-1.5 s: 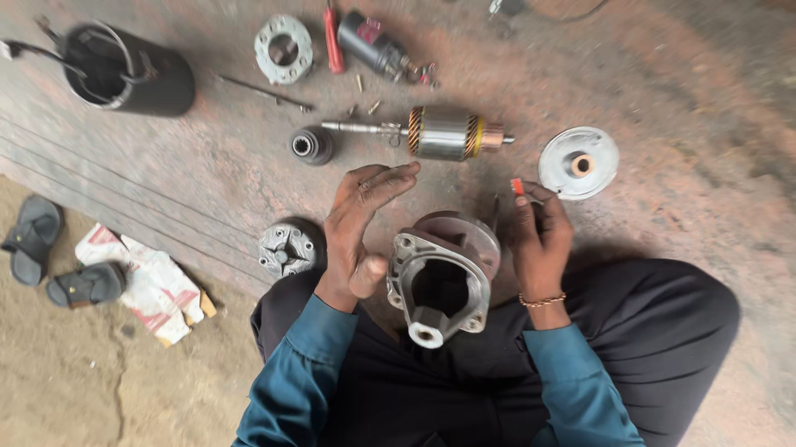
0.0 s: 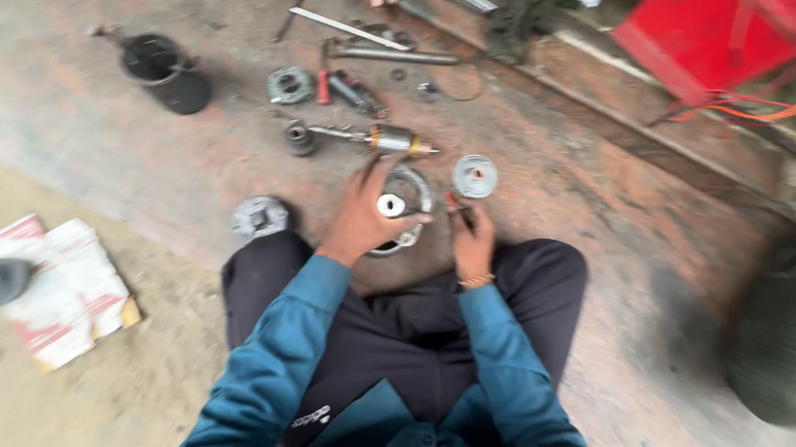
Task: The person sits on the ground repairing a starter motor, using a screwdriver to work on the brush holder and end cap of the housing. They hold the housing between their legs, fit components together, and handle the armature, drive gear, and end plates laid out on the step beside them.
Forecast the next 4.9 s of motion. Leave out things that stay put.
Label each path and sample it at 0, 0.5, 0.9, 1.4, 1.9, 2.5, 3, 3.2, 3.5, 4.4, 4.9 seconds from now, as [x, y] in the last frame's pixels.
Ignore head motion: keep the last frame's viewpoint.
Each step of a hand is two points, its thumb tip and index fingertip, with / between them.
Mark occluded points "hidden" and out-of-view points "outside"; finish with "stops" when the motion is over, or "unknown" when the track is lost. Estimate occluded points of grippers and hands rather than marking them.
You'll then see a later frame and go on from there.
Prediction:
small folded red sandpaper piece: [451, 200] [450, 216] [446, 222] [444, 206] [442, 202] [443, 211] [445, 211] [444, 203] [446, 204] [447, 212] [447, 211]
left hand: [426, 222]/[399, 150] [430, 244]/[423, 164] [435, 236]/[425, 176] [431, 224]/[429, 178] [432, 222]/[426, 178] [427, 220]/[421, 178] [432, 220]/[422, 180] stops
right hand: [451, 204]/[454, 192] [450, 230]/[454, 214] [446, 233]/[452, 225] [447, 217]/[449, 210] [445, 214]/[446, 208] [443, 221]/[444, 203] [446, 219]/[447, 202] [446, 216]/[447, 199] [447, 215]/[447, 198] [449, 224]/[453, 201] [449, 218]/[453, 210]

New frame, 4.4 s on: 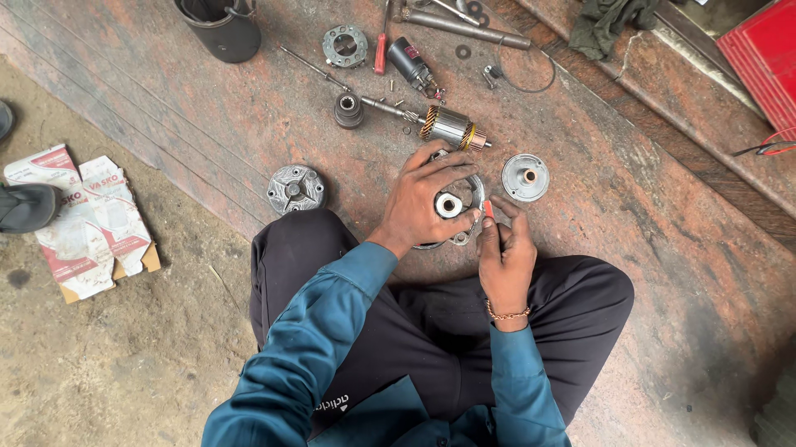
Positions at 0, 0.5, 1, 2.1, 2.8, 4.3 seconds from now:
left hand: [471, 217]/[470, 171] [475, 217]/[472, 171] [474, 215]/[471, 171] [470, 214]/[468, 171] [460, 204]/[460, 161] [464, 217]/[468, 181]
right hand: [488, 223]/[497, 200] [489, 217]/[494, 209] [491, 210]/[495, 205] [482, 228]/[490, 208] [473, 218]/[479, 200] [475, 219]/[481, 211]

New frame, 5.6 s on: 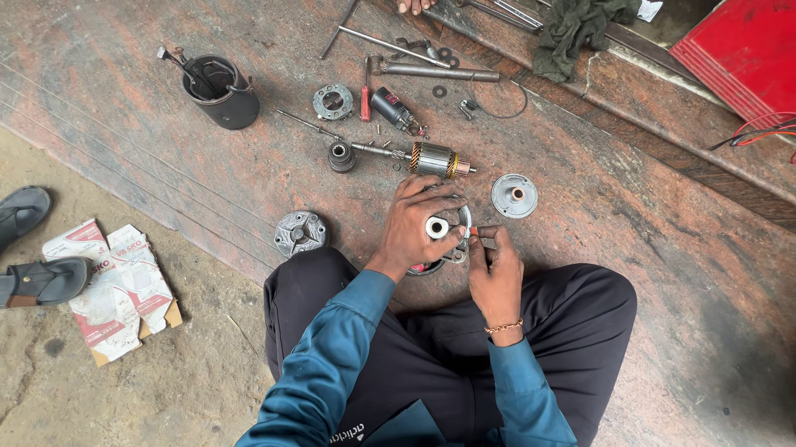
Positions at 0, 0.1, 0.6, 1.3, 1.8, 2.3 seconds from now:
small folded red sandpaper piece: [474, 231] [475, 227] [467, 209] [467, 200] [476, 213] [476, 209]
left hand: [462, 234]/[460, 202] [462, 235]/[460, 202] [455, 231]/[456, 199] [462, 230]/[461, 190] [463, 231]/[459, 168] [464, 231]/[462, 183]
right hand: [474, 239]/[479, 235] [474, 236]/[479, 233] [468, 219]/[472, 218] [471, 207]/[476, 205] [477, 220]/[481, 220] [476, 214]/[480, 214]

